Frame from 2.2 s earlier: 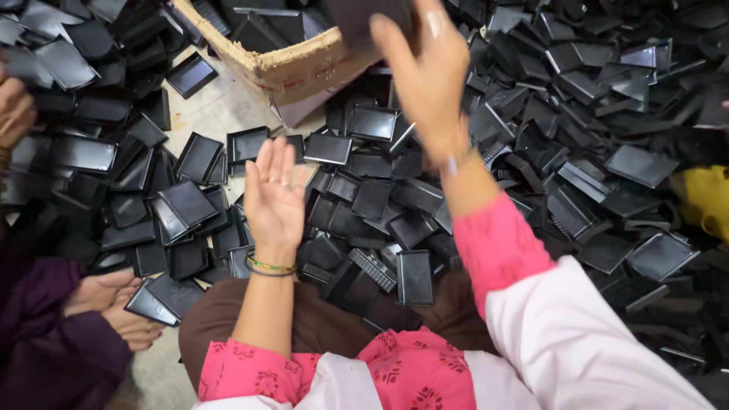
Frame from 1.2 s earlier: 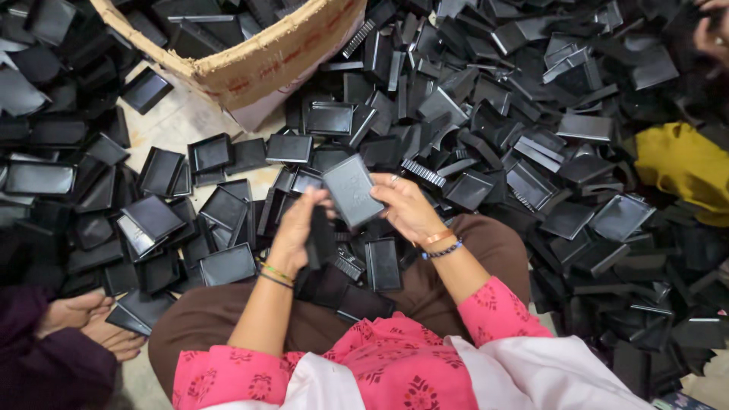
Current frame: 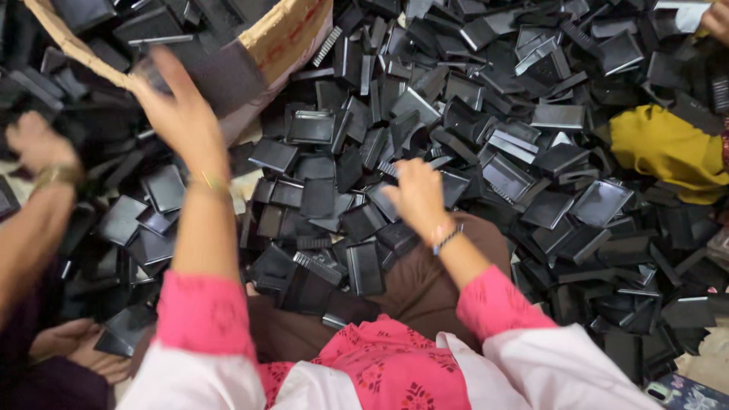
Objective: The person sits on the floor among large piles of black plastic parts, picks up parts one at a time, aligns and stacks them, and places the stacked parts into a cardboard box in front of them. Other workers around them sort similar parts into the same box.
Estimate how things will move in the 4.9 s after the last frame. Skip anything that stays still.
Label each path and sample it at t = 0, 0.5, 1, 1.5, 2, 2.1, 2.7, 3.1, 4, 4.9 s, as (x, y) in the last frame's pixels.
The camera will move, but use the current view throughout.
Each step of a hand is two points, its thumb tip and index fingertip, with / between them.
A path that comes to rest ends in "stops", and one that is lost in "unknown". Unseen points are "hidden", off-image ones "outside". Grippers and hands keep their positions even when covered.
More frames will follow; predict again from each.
black plastic tray half: hidden (319, 212) (352, 232) (328, 212) (332, 211) (322, 203) hidden hidden hidden hidden
black plastic ribbed lid: hidden (359, 222) (357, 202) (338, 204) (339, 206) (327, 201) hidden hidden hidden hidden
left hand: (169, 67)/(165, 64) (287, 178)/(301, 165) (328, 185)/(351, 192) (274, 175)/(322, 159) (315, 180)/(316, 160) (328, 192)/(311, 165) (129, 94)/(112, 77) (269, 216)/(271, 211) (325, 196)/(333, 200) (280, 186)/(296, 203)
right hand: (384, 194)/(394, 173) (355, 201)/(363, 192) (359, 217)/(376, 200) (341, 238)/(346, 200) (341, 241)/(346, 202) (343, 237)/(345, 199) (320, 164)/(331, 151) (322, 196)/(329, 187) (349, 209)/(347, 201) (332, 242)/(336, 221)

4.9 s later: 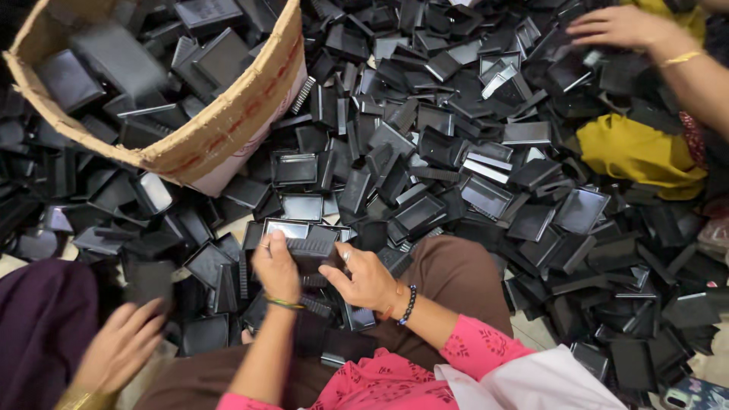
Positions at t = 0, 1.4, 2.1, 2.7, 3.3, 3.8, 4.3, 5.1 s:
black plastic tray half: hidden (312, 283) (288, 242) (199, 38) hidden hidden hidden hidden
black plastic ribbed lid: hidden (309, 252) (293, 238) (201, 35) hidden hidden hidden hidden
black plastic tray half: hidden hidden hidden hidden (228, 257) (235, 252) (250, 256) hidden
black plastic ribbed lid: hidden hidden hidden hidden hidden (251, 201) (253, 248) hidden
left hand: (268, 225)/(286, 239) (276, 232)/(311, 231) (276, 223)/(280, 204) (173, 251)/(183, 232) (224, 236)/(220, 230) (181, 243)/(211, 222) (207, 239)/(243, 229) (182, 250)/(214, 235)
right hand: (322, 274)/(326, 253) (320, 253)/(309, 228) (304, 269)/(302, 233) (185, 65)/(200, 30) (235, 251)/(241, 242) (242, 219)/(243, 190) (267, 285)/(250, 242) (277, 201)/(276, 200)

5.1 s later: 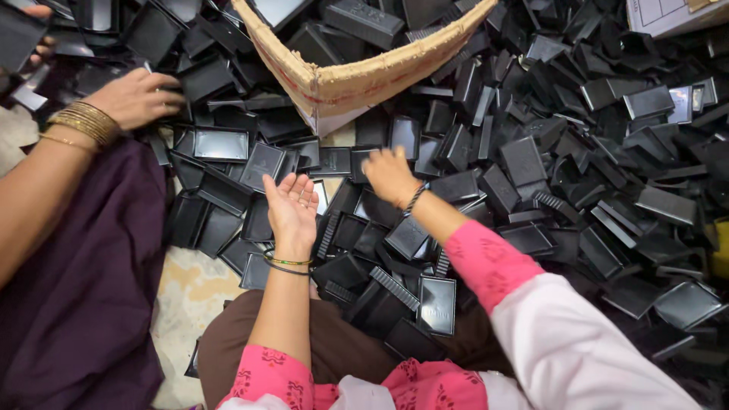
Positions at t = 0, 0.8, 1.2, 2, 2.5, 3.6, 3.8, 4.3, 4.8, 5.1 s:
black plastic tray half: hidden (299, 199) (340, 206) hidden hidden hidden hidden hidden hidden hidden
black plastic ribbed lid: hidden (336, 151) (348, 199) hidden hidden hidden hidden hidden hidden hidden
black plastic case: hidden hidden hidden hidden (339, 196) (358, 209) (345, 217) hidden hidden hidden
black plastic tray half: hidden hidden hidden hidden hidden hidden hidden hidden (364, 165) (282, 195)
left hand: (263, 177)/(295, 174) (244, 175)/(286, 164) (298, 177)/(331, 164) (275, 176)/(281, 169) (348, 187)/(326, 163) (306, 175)/(337, 163) (294, 180)/(336, 186) (241, 180)/(275, 166) (314, 170)/(312, 164) (243, 164)/(255, 153)
right hand: (371, 166)/(369, 165) (336, 180)/(328, 140) (341, 216)/(346, 187) unknown

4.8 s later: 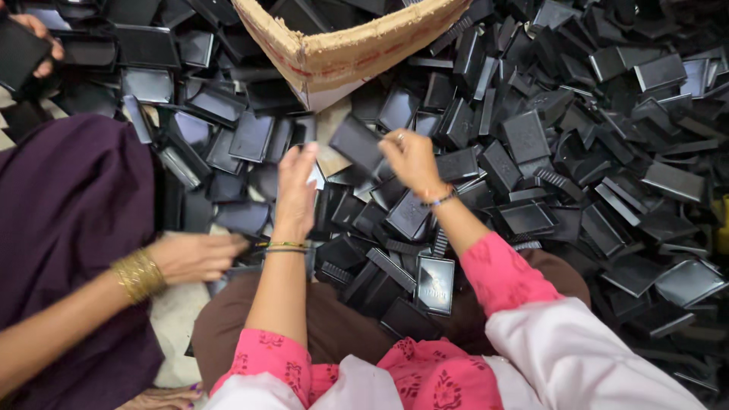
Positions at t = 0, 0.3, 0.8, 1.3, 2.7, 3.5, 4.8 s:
black plastic tray half: (359, 143) (273, 176) (337, 189) (330, 195) hidden hidden hidden
black plastic ribbed lid: hidden hidden (352, 156) (337, 191) hidden hidden hidden
black plastic tray half: hidden hidden hidden hidden (270, 183) (331, 186) hidden
black plastic ribbed lid: hidden hidden hidden hidden (318, 222) (340, 177) hidden
left hand: (306, 149)/(304, 142) (230, 144)/(243, 132) (287, 145)/(324, 142) (289, 149)/(325, 163) (220, 146)/(233, 159) (285, 144)/(321, 136) (308, 153)/(296, 156)
right hand: (370, 148)/(371, 147) (312, 188)/(328, 171) (369, 158)/(374, 147) (349, 225)/(351, 187) (315, 174)/(329, 167) (337, 192)/(344, 164) (328, 175)/(331, 176)

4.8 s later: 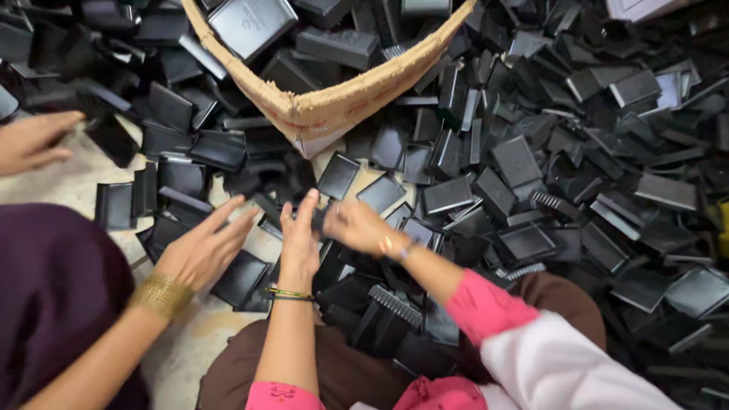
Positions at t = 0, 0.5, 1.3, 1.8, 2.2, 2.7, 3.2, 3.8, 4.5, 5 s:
black plastic tray half: (320, 221) (322, 234) (351, 241) (350, 238) (345, 225) (378, 74) hidden hidden hidden hidden
black plastic ribbed lid: hidden (373, 192) (367, 209) (362, 205) (351, 219) (383, 69) hidden hidden hidden hidden
black plastic tray half: hidden hidden hidden hidden hidden hidden (368, 191) (307, 225) (357, 232) (349, 226)
black plastic ribbed lid: hidden hidden hidden hidden hidden hidden hidden (390, 149) (377, 216) (352, 221)
left hand: (305, 195)/(294, 198) (308, 202)/(308, 195) (330, 196)/(347, 200) (324, 195)/(343, 198) (313, 196)/(333, 182) (259, 214)/(286, 175) (296, 199)/(319, 204) (289, 210)/(286, 191) (322, 197)/(347, 194) (359, 212)/(344, 179)
right hand: (327, 215)/(330, 215) (358, 216)/(364, 206) (367, 232)/(368, 202) (362, 232)/(366, 206) (349, 252)/(357, 220) (391, 122)/(404, 100) (363, 220)/(368, 214) (371, 160)/(384, 155) (371, 238)/(381, 202) (372, 235)/(366, 207)

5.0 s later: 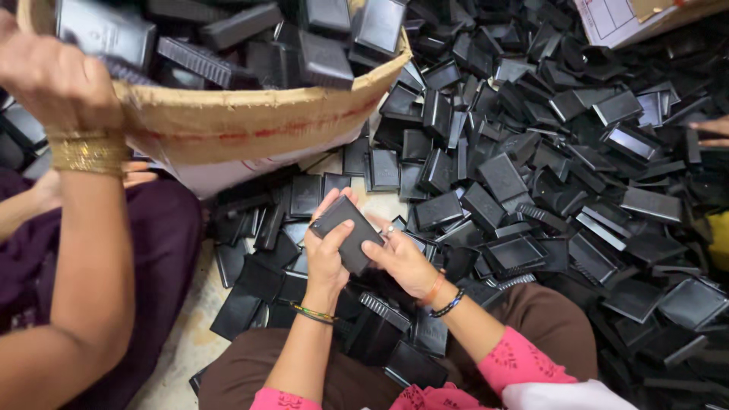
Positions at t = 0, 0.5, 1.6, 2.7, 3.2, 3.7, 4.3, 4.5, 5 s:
black plastic ribbed lid: hidden hidden (232, 324) (659, 385) outside (562, 315) (600, 238) (591, 325) (577, 285)
bunch of black plastic parts: hidden hidden hidden (326, 318) (333, 260) (415, 269) (472, 180) hidden hidden
left hand: (353, 223)/(339, 193) (279, 208)/(288, 201) (185, 355)/(170, 371) (320, 361)/(296, 291) (346, 288)/(298, 262) (439, 237)/(426, 239) (467, 169)/(436, 161) (387, 241)/(330, 234) (486, 247)/(461, 226)
right hand: (365, 245)/(361, 219) outside (246, 333)/(230, 309) (652, 397)/(659, 386) outside (563, 327)/(564, 310) (601, 255)/(606, 235) (596, 337)/(597, 329) (581, 305)/(589, 295)

